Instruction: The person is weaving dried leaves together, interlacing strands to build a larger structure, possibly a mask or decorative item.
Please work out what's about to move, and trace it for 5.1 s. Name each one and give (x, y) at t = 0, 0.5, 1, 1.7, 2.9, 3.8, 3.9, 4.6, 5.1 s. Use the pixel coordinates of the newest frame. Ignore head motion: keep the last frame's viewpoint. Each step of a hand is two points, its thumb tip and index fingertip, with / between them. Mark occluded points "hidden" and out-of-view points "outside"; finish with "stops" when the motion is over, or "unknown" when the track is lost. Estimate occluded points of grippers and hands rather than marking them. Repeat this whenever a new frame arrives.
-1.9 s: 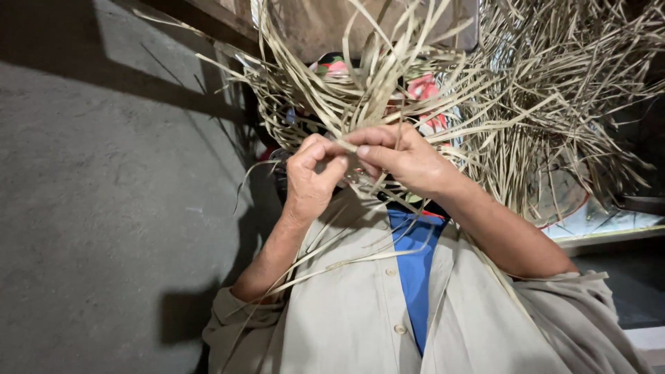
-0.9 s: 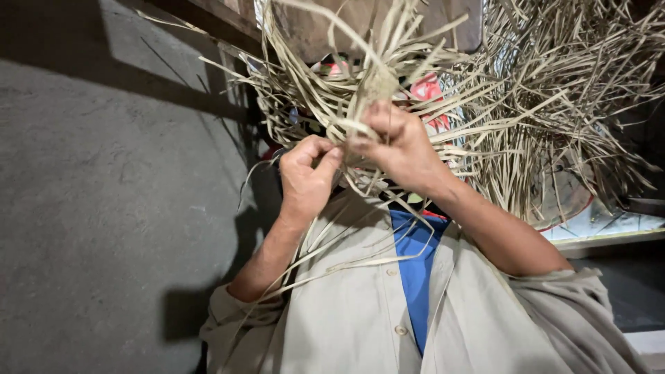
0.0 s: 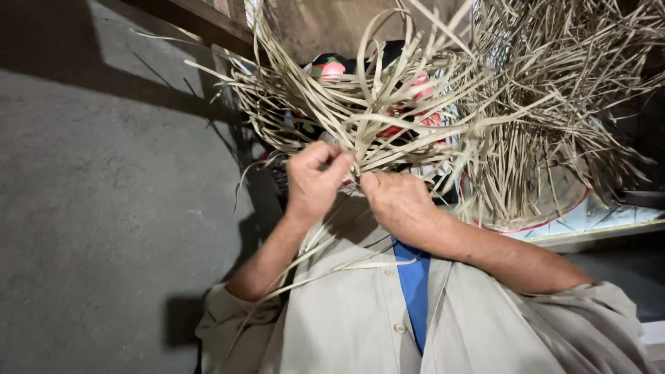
woven dried-leaf piece with loose strands: (366, 127) (361, 122) (363, 95) (362, 83) (363, 92) (361, 89) (361, 88) (358, 83) (357, 81)
left hand: (351, 154)/(344, 166) (346, 152)/(333, 157) (342, 144)/(337, 143) (343, 139)/(334, 134) (343, 134)/(340, 141) (331, 142)/(330, 146) (335, 146)/(332, 148) (325, 150)/(336, 145) (331, 141)/(337, 139)
right hand: (370, 195)/(374, 189) (341, 182)/(360, 169) (350, 170)/(363, 143) (350, 146)/(335, 125) (295, 272)/(281, 266) (345, 149)/(351, 151) (343, 147)/(349, 151) (327, 141)/(327, 134) (320, 136)/(324, 132)

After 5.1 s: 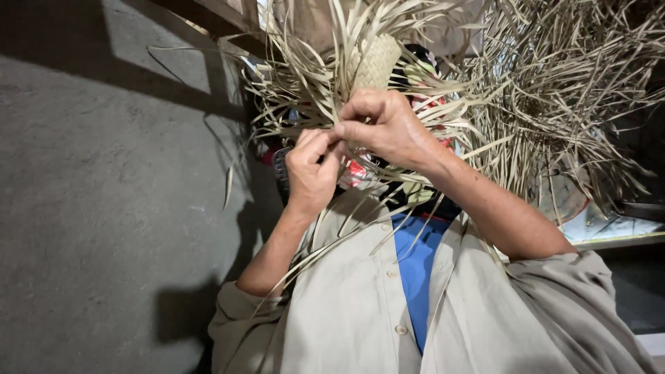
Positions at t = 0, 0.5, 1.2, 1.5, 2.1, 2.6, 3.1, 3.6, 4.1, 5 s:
woven dried-leaf piece with loose strands: (372, 81) (371, 90) (370, 88) (371, 85) (367, 84) (367, 96) (370, 99) (372, 104) (374, 108) (372, 97)
left hand: (342, 141)/(348, 139) (342, 138)/(346, 140) (346, 143)/(344, 148) (341, 140)/(341, 143) (338, 142)/(334, 143) (343, 136)/(327, 160) (349, 136)/(342, 151) (346, 141)/(340, 153) (357, 143)/(351, 157) (347, 139)/(336, 137)
right hand: (332, 135)/(335, 132) (366, 140)/(366, 136) (351, 139)/(333, 129) (359, 144)/(350, 129) (336, 125)/(344, 124) (369, 144)/(416, 74) (390, 164)/(404, 166) (419, 195)/(423, 168) (372, 180)/(377, 163) (349, 150)/(336, 131)

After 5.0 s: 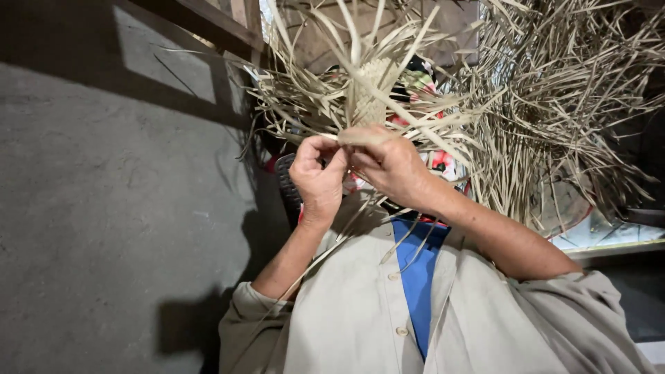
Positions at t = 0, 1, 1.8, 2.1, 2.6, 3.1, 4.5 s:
left hand: (346, 145)/(336, 142) (322, 152)/(321, 162) (331, 155)/(331, 157) (330, 157)/(338, 156) (337, 149)/(340, 149) (340, 146)/(343, 146) (334, 148)/(336, 153)
right hand: (348, 155)/(334, 136) (352, 160)/(372, 157) (345, 174)/(358, 165) (332, 149)/(335, 146) (329, 134)/(331, 138) (364, 143)/(362, 146) (337, 139)/(337, 136)

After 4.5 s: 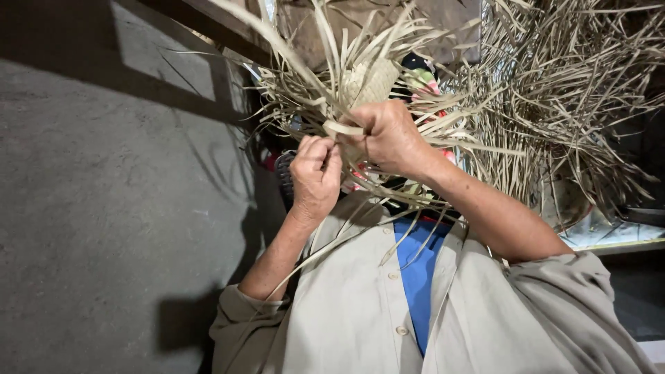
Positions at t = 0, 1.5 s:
right hand: (337, 137)/(337, 134) (374, 179)/(377, 183)

